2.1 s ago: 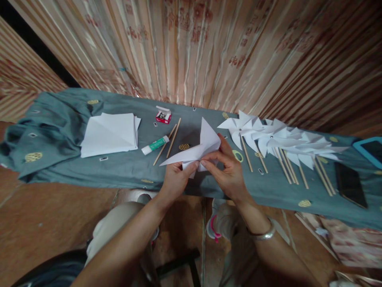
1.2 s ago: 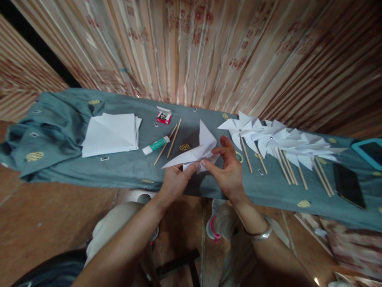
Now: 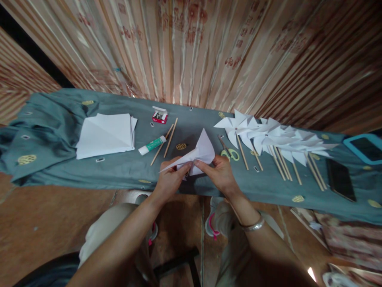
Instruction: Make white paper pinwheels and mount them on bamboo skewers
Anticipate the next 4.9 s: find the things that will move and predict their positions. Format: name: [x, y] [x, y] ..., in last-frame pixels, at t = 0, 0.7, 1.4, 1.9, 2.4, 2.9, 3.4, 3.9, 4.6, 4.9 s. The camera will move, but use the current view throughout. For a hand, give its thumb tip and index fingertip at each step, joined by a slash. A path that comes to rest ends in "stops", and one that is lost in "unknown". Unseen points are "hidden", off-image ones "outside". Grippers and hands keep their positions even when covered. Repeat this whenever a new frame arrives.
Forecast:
left hand: [191, 163]/[191, 165] [193, 161]/[193, 161] [196, 162]/[192, 159] [196, 162]/[193, 158] [194, 161]/[192, 157] [193, 161]/[192, 157] [193, 161]/[191, 159] [193, 160]/[191, 162] stops

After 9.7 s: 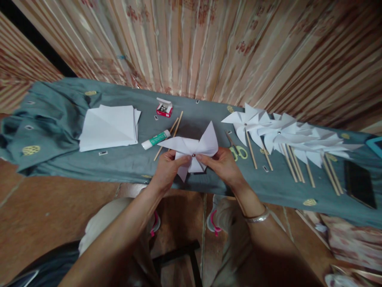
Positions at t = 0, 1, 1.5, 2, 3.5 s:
white paper pinwheel: [194, 153] [222, 151] [228, 151] [239, 151] [234, 227]
bamboo skewer: [177, 130] [175, 131] [185, 131] [199, 178] [233, 197]
left hand: [193, 157]/[189, 155] [169, 148]/[178, 147] [174, 150]/[185, 148] [179, 154]/[188, 153] [223, 202]/[227, 195]
right hand: [195, 157]/[194, 152] [223, 152]/[225, 148] [229, 155]/[231, 150] [240, 154]/[242, 145] [253, 220]/[238, 202]

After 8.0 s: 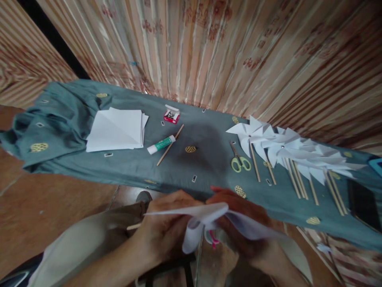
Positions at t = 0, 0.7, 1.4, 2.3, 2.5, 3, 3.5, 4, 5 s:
white paper pinwheel: [206, 218] [204, 187] [203, 188] [203, 189] [204, 188] [206, 181] [208, 177] [206, 163] [211, 138]
bamboo skewer: [136, 226] hidden hidden hidden hidden hidden hidden [183, 202] [199, 177]
left hand: [194, 207]/[202, 211] [192, 201]/[189, 215] [192, 201]/[191, 216] [193, 206]/[194, 221] [194, 206]/[197, 217] [194, 202]/[201, 211] [198, 194]/[203, 204] [204, 182]/[198, 194] [208, 158]/[209, 159]
right hand: [217, 217]/[207, 209] [207, 191]/[204, 187] [205, 190]/[203, 190] [204, 193]/[203, 192] [205, 191]/[203, 189] [207, 186]/[207, 183] [211, 182]/[209, 179] [222, 172]/[220, 157] [192, 193]/[190, 192]

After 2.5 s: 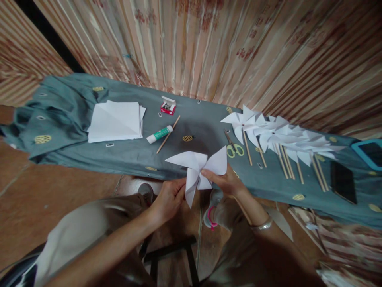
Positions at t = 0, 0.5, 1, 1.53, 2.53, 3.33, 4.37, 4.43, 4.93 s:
white paper pinwheel: [200, 170] [202, 164] [203, 160] [201, 147] [205, 124] [234, 111] [227, 129] [227, 129] [238, 135]
bamboo skewer: hidden hidden hidden [181, 181] [195, 160] [224, 150] [210, 164] [209, 163] [210, 160]
left hand: [191, 185]/[195, 195] [192, 181]/[198, 190] [195, 174]/[200, 183] [199, 162]/[194, 174] [203, 142]/[204, 144] [218, 155]/[216, 148] [214, 166]/[215, 163] [214, 165]/[215, 164] [211, 163]/[216, 164]
right hand: [201, 172]/[199, 172] [203, 167]/[203, 166] [206, 164]/[204, 163] [215, 153]/[214, 142] [190, 174]/[188, 174] [219, 159]/[215, 161] [251, 149]/[248, 130] [250, 149]/[245, 131] [246, 148]/[250, 126]

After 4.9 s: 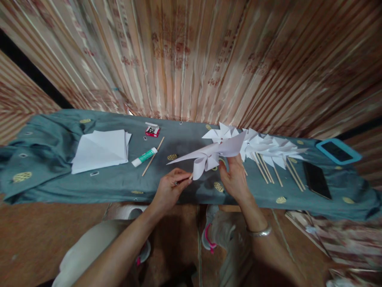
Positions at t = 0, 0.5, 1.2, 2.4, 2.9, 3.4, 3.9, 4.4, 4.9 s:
white paper pinwheel: [212, 151] [208, 157] [203, 152] [183, 138] [200, 163] [197, 164] [192, 152] [212, 171] [214, 171]
bamboo skewer: [191, 177] [189, 183] [185, 193] [178, 165] [185, 178] [190, 161] [178, 174] [193, 185] [195, 179]
left hand: [192, 181]/[197, 180] [192, 183]/[195, 183] [190, 190]/[193, 190] [177, 183]/[179, 181] [178, 196]/[183, 195] [177, 193]/[179, 196] [175, 192]/[178, 192] [183, 203]/[187, 205] [183, 200]/[186, 204]
right hand: [222, 162]/[221, 143] [218, 155]/[221, 135] [204, 159]/[194, 154] [190, 183]/[186, 187] [222, 154]/[215, 130] unknown

